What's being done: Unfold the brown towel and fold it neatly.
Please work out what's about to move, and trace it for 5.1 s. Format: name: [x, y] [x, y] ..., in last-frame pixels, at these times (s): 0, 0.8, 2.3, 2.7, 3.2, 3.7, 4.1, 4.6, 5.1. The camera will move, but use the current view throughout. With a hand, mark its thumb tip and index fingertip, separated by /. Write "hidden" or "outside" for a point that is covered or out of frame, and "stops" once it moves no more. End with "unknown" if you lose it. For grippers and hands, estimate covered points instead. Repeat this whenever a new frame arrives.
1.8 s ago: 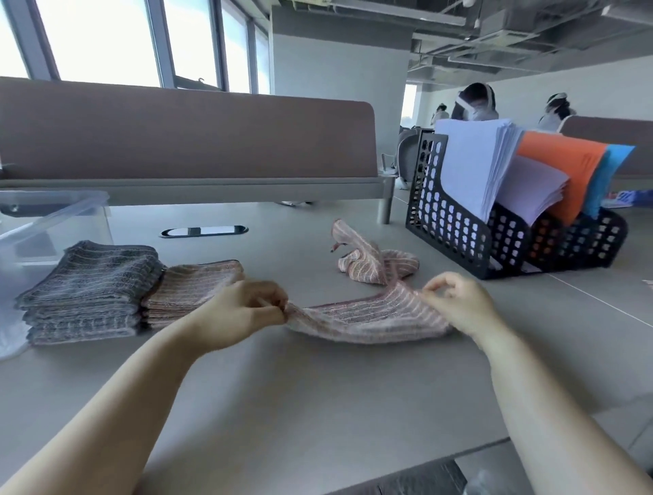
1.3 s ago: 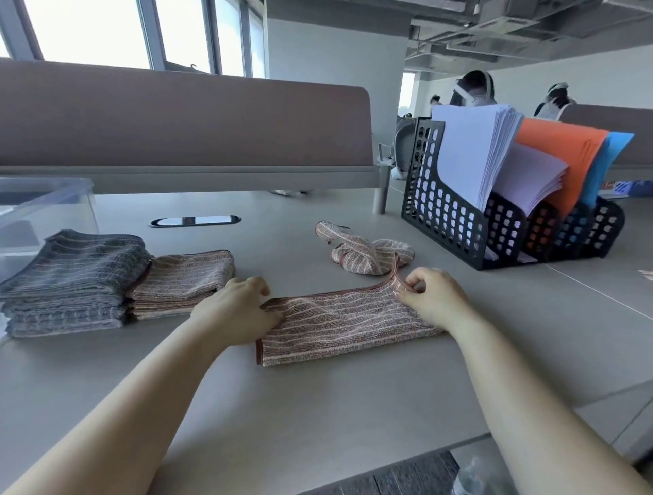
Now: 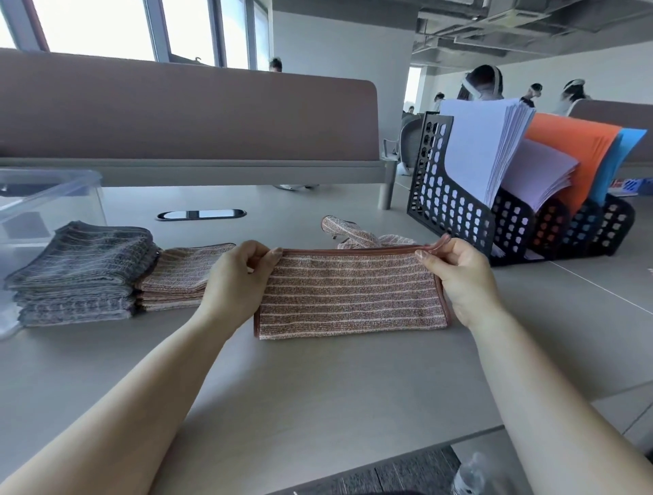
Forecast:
brown striped towel: [350, 293] [351, 309] [342, 302] [393, 308] [401, 294] [398, 300] [399, 303] [374, 304] [323, 265]
left hand: [277, 246]/[275, 262] [343, 288]/[347, 265] [282, 279]/[282, 247] [366, 266]/[379, 229] [378, 317]/[380, 255] [386, 319]/[385, 280] [392, 299]/[394, 279] [360, 312]/[358, 282] [342, 284]/[316, 221]
right hand: [416, 256]/[425, 252] [358, 273]/[349, 260] [325, 308]/[324, 280] [413, 231]/[380, 256] [416, 272]/[414, 265] [407, 277]/[414, 274] [398, 267]/[392, 247] [384, 293]/[394, 273] [313, 231]/[330, 221]

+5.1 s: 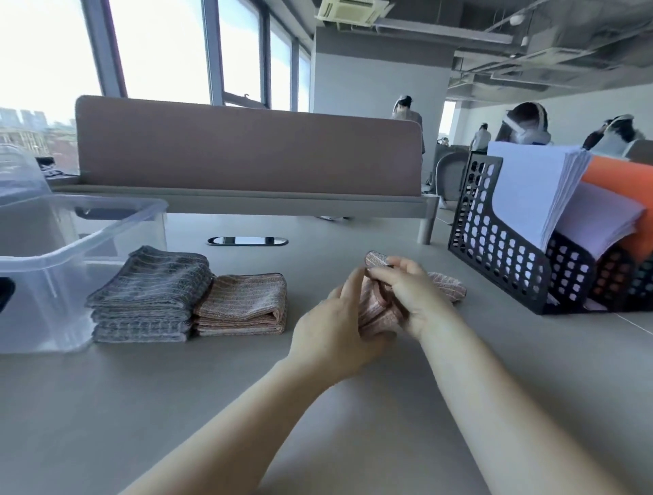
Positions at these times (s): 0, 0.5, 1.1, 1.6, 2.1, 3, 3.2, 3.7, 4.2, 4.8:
brown striped towel: [375, 306] [265, 266] [242, 264] [240, 282] [250, 282] stops
brown striped towel: [441, 286] [441, 286] [441, 286] [441, 286] [441, 286] [371, 300] [378, 281] [391, 294] [391, 309] [404, 298]
left hand: [392, 326]/[369, 260] [251, 242]/[254, 237] [208, 251]/[219, 248] [217, 271]/[216, 263] [260, 295]/[263, 275] [375, 289]/[369, 293] [360, 276]/[362, 276] [352, 291]/[330, 243] [348, 306]/[327, 290] [345, 284]/[334, 289]
right hand: [363, 269]/[378, 259] [294, 241]/[286, 248] [264, 264]/[282, 237] [268, 269]/[275, 256] [279, 271]/[277, 263] [384, 305]/[379, 303] [405, 295]/[423, 276] [433, 277]/[444, 266] [432, 292]/[449, 278] [471, 271]/[463, 280]

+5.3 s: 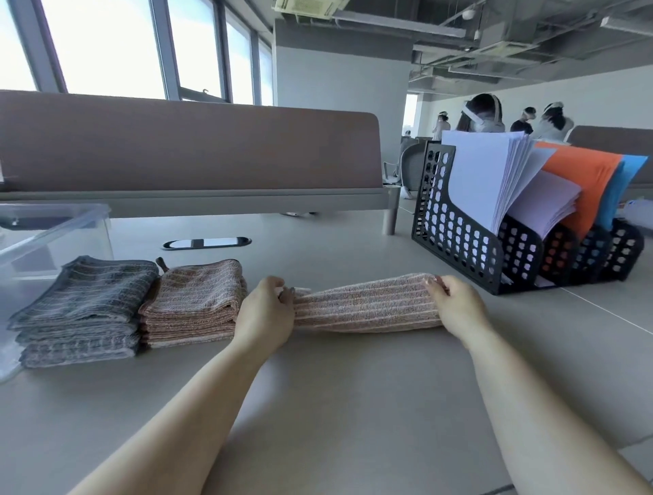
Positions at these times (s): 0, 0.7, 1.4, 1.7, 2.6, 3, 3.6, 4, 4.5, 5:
brown striped towel: [367, 305] [380, 309] [362, 317] [367, 317] [363, 299] [363, 292] [367, 312] [371, 326] [370, 326] [358, 292]
left hand: [288, 288]/[283, 280] [309, 305]/[287, 281] [303, 306]/[288, 297] [314, 309]/[297, 300] [314, 267]/[308, 278] [300, 257]/[283, 251] [300, 273]/[286, 280] [298, 303]/[304, 296] [323, 312]/[308, 290] [339, 274]/[342, 265]
right hand: [425, 277]/[426, 290] [448, 286]/[437, 277] [404, 296]/[414, 296] [406, 307]/[399, 288] [418, 281]/[416, 267] [434, 253]/[425, 258] [426, 268]/[429, 281] [342, 321]/[342, 299] [422, 303]/[431, 291] [371, 267]/[383, 252]

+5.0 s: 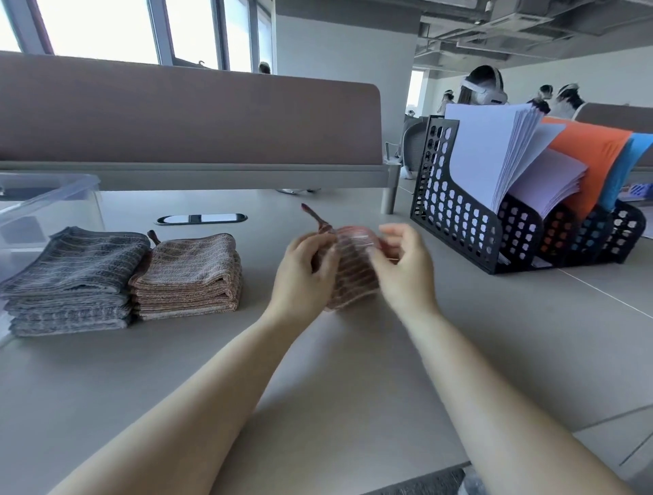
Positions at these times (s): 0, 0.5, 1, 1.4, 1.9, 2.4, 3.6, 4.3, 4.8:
brown striped towel: [352, 267] [343, 274] [341, 274] [336, 278] [326, 287] [331, 286] [330, 295] [224, 224] [187, 250]
left hand: [334, 248]/[336, 240] [330, 243]/[335, 243] [329, 240]/[334, 236] [308, 239]/[319, 236] [292, 271]/[301, 265] [310, 285]/[297, 262] [317, 300]/[300, 268] [184, 209]/[168, 189] [168, 232]/[175, 230]
right hand: [366, 243]/[379, 228] [360, 237]/[358, 222] [348, 241]/[352, 250] [365, 239]/[373, 257] [344, 304]/[337, 259] [376, 289]/[350, 259] [346, 293]/[355, 259] [254, 208]/[262, 195] [212, 242]/[219, 230]

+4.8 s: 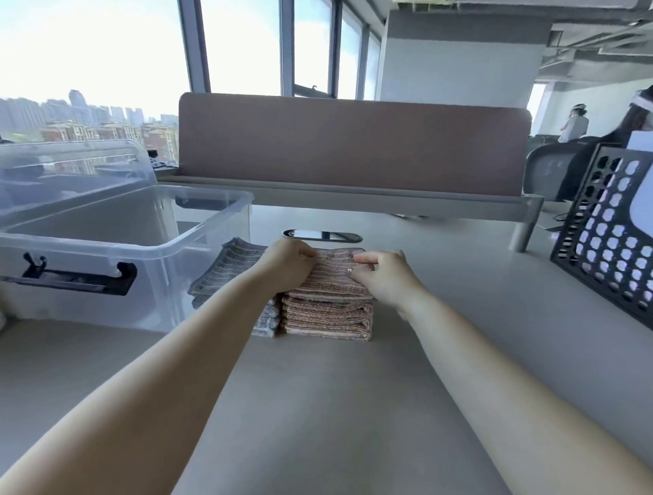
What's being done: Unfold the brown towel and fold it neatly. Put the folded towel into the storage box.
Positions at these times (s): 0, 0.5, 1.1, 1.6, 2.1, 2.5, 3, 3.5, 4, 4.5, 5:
stack of gray striped towels: [230, 278] [230, 278] [230, 278] [230, 278] [230, 278] [248, 277] [251, 213] [200, 138] [149, 221] [155, 254] [162, 232]
left hand: [315, 254]/[317, 251] [313, 262]/[315, 257] [298, 240]/[301, 228] [274, 235]/[268, 226] [232, 271]/[226, 276] [235, 276]/[228, 288] [266, 214]/[229, 218] [156, 132]/[162, 168] [96, 233]/[99, 232] [132, 248]/[113, 261] [240, 199]/[226, 207]
right hand: [352, 268]/[355, 255] [350, 270]/[353, 259] [342, 252]/[339, 241] [279, 229]/[279, 227] [252, 257]/[263, 254] [257, 275]/[260, 276] [282, 232]/[247, 227] [219, 152]/[210, 164] [157, 223]/[172, 236] [172, 264]/[198, 269] [232, 188]/[230, 188]

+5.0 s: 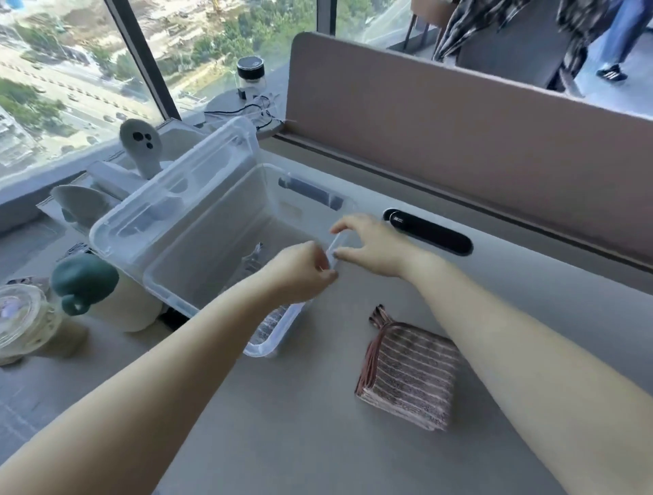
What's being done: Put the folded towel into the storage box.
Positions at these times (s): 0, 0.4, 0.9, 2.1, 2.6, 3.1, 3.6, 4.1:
stack of brown striped towels: [410, 373] [407, 370] [437, 355] [302, 242] [307, 246] [493, 340] stops
clear plastic storage box: [245, 255] [245, 255] [245, 255] [245, 255] [245, 255] [245, 255] [377, 288] [462, 311]
left hand: [337, 271]/[322, 274] [426, 350]/[387, 352] [424, 347]/[410, 348] [276, 254]/[268, 255] [313, 267]/[289, 236] [237, 284]/[175, 257] [301, 272]/[290, 267] [386, 254]/[372, 215]
right hand: [332, 251]/[330, 231] [439, 342]/[453, 354] [446, 359]/[439, 347] [304, 216]/[305, 225] [313, 215]/[304, 208] [334, 210]/[313, 190] [469, 268]/[478, 261] [569, 328]/[592, 315]

